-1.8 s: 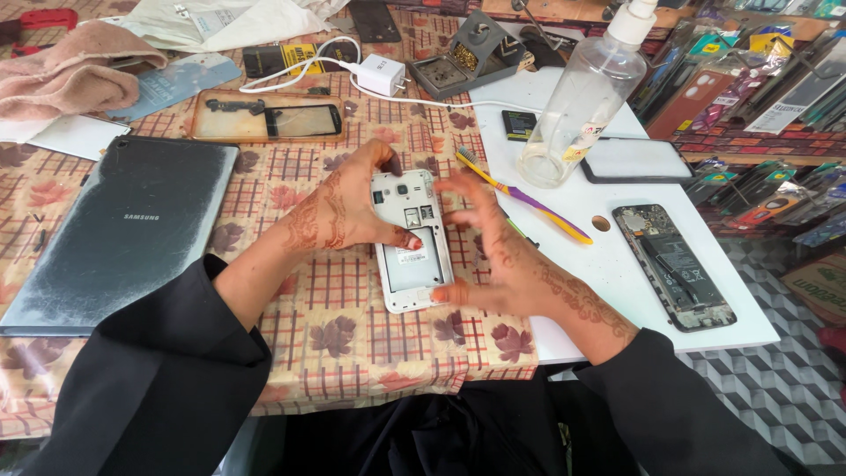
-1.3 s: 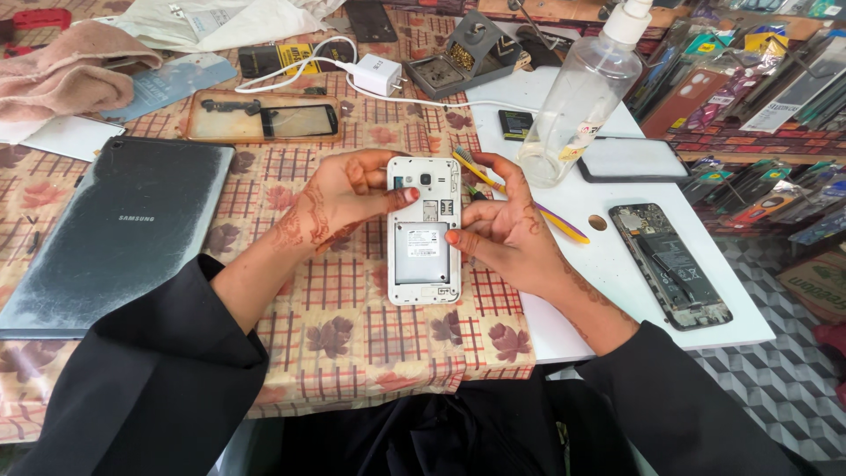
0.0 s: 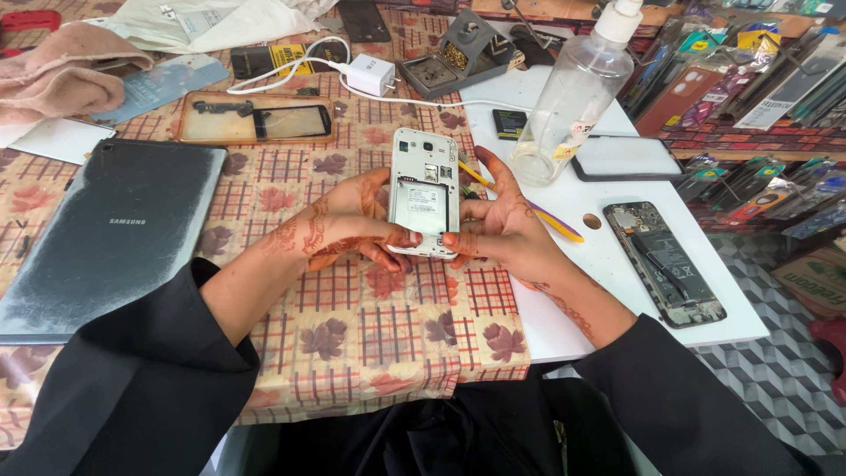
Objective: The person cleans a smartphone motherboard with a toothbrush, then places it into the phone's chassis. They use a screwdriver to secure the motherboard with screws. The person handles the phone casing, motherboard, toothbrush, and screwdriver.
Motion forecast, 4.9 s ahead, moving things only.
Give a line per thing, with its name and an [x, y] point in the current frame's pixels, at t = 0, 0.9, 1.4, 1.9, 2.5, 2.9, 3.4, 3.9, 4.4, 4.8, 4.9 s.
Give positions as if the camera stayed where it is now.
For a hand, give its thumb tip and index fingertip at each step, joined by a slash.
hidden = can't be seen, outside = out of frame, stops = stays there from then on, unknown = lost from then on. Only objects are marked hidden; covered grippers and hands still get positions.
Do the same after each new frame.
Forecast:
white smartphone with open back: [423, 194] [445, 232] [442, 262] [435, 277] [406, 226] [407, 231] stops
green and black screwdriver: hidden hidden hidden hidden [488, 186] [489, 180] [483, 177] [487, 200] [477, 178] [449, 197] [450, 203]
left hand: [409, 238]/[418, 181] [408, 276]/[442, 209] [429, 246]/[438, 249] [430, 236]/[429, 238] [393, 191]/[386, 204] [390, 200]/[372, 212] [329, 188]/[324, 171] [339, 225]/[334, 205] [332, 229]/[321, 201] [322, 238]/[322, 223] [313, 239]/[316, 228]
right hand: [446, 238]/[473, 143] [483, 157]/[466, 148] [466, 179]/[457, 196] [464, 189]/[457, 192] [487, 193]/[480, 162] [491, 182]/[485, 136] [456, 198]/[453, 191] [455, 220]/[454, 213] [446, 208]/[453, 154] [429, 226]/[430, 197] [430, 227]/[429, 208]

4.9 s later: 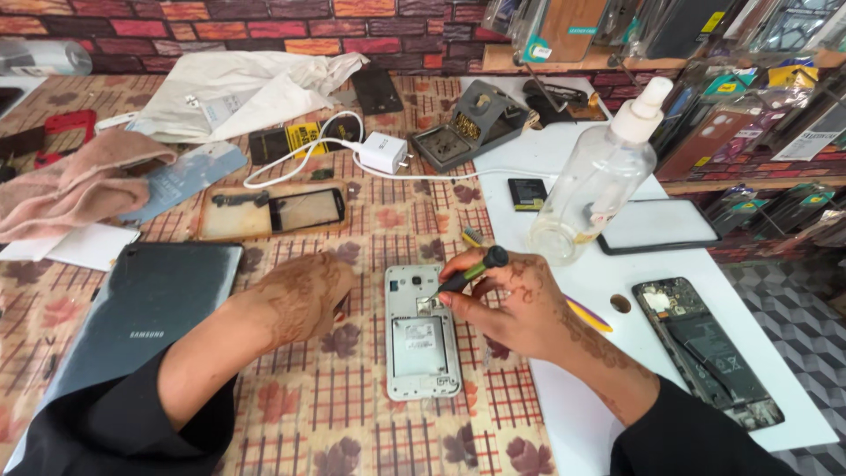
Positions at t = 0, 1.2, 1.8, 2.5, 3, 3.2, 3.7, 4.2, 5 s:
white smartphone with open back: [422, 331] [422, 331] [422, 331] [420, 322] [421, 325] [421, 322] [369, 313] [350, 339] [359, 346]
green and black screwdriver: [468, 275] [406, 286] [461, 231] [463, 231] [493, 210] [490, 212] [509, 202] [475, 220] [435, 249]
left hand: [332, 305]/[334, 293] [357, 275]/[351, 281] [366, 243]/[392, 222] [392, 281]/[390, 236] [405, 308]/[401, 240] [405, 303]/[403, 232] [344, 266]/[362, 215] [323, 274]/[337, 236] [328, 278]/[349, 237]
right hand: [449, 300]/[447, 279] [407, 301]/[393, 284] [458, 226]/[446, 221] [461, 226]/[451, 221] [495, 209]/[485, 205] [493, 209]/[484, 204] [518, 197]/[503, 195] [468, 222]/[462, 215] [446, 275]/[416, 248]

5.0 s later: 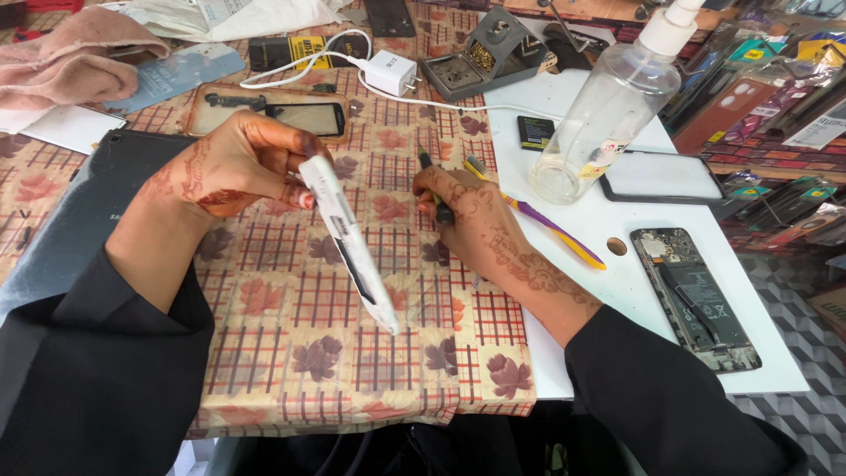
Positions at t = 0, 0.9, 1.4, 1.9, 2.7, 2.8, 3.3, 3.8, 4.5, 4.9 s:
white smartphone with open back: [349, 245] [417, 276] stops
green and black screwdriver: [434, 185] [441, 180] [442, 185] [464, 166] [477, 160] [477, 160] [470, 164] [451, 168] stops
left hand: [322, 198]/[347, 157] [395, 237]/[402, 211] [397, 235]/[404, 209] [398, 234]/[405, 208] [400, 256]/[408, 210] [399, 256]/[408, 211] [397, 255]/[404, 214] stops
right hand: [443, 214]/[415, 181] [432, 209]/[417, 187] [426, 215]/[406, 190] [465, 190]/[421, 156] [456, 127]/[505, 75] [456, 126]/[504, 78] [451, 141]/[491, 93] [441, 151]/[463, 102] [443, 152]/[466, 99] [421, 171]/[459, 103]

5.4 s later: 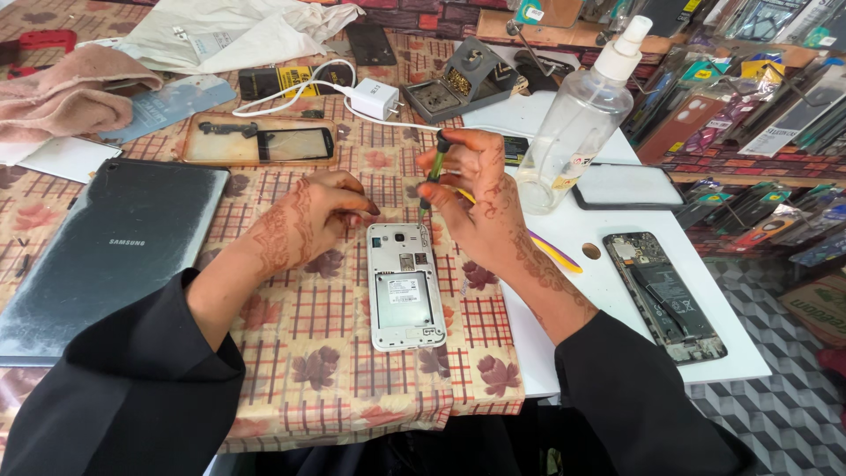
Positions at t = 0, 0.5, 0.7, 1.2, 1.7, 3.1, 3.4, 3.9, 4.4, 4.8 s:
left hand: [342, 221]/[376, 207] [351, 232]/[376, 226] [349, 230]/[366, 222] [350, 217]/[355, 208] [332, 223]/[347, 212] [387, 273]/[387, 222] [389, 263]/[386, 217] [387, 263]/[384, 218] [381, 240]/[375, 212] [331, 231]/[337, 215]
right hand: [426, 185]/[445, 130] [433, 192]/[442, 143] [433, 190]/[444, 142] [431, 183]/[446, 137] [428, 179]/[446, 124] [413, 184]/[441, 117] [415, 170]/[433, 103] [420, 165]/[452, 105] [410, 181]/[445, 116] [429, 167]/[447, 118]

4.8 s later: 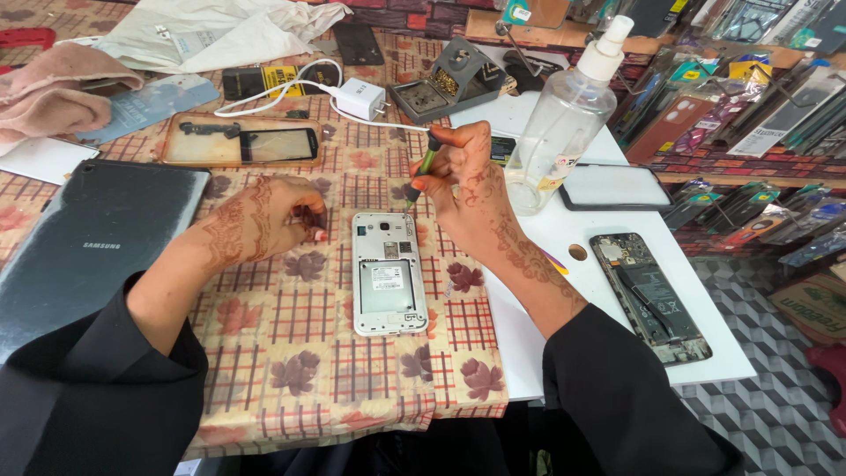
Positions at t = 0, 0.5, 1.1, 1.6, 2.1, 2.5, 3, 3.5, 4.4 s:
green and black screwdriver: [422, 173] [416, 176] [379, 211] [369, 225] [383, 221] [391, 227] [391, 229] [382, 227] [383, 228]
left hand: [318, 232]/[324, 216] [334, 244]/[344, 233] [328, 237]/[332, 228] [332, 240]/[334, 228] [332, 240]/[334, 227] [334, 241]/[337, 228] [335, 241]/[338, 228] [334, 241]/[337, 229] [296, 225]/[309, 211]
right hand: [416, 168]/[432, 119] [411, 173]/[435, 138] [371, 227]/[406, 192] [369, 240]/[407, 215] [380, 235]/[421, 206] [385, 238]/[425, 202] [386, 239]/[423, 208] [389, 244]/[411, 213] [378, 239]/[405, 210]

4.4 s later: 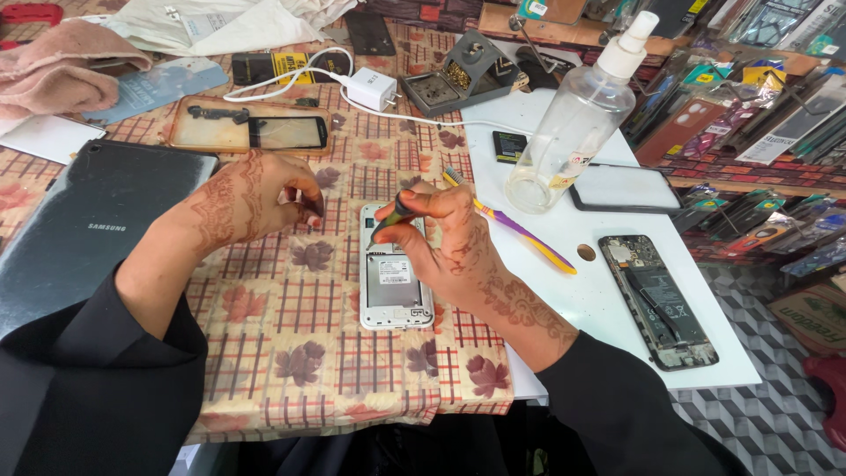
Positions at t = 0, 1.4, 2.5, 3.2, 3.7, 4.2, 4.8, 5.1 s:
left hand: [301, 215]/[315, 201] [354, 291]/[367, 228] [333, 237]/[344, 211] [308, 225]/[311, 206] [290, 223]/[309, 200] [303, 224]/[313, 210] [312, 227]/[324, 205] [319, 236]/[337, 215]
right hand: [385, 232]/[413, 204] [367, 238]/[395, 186] [374, 226]/[409, 182] [369, 233]/[406, 181] [395, 211]/[409, 181] [380, 222]/[402, 180] [375, 225]/[416, 179] [382, 216]/[409, 179]

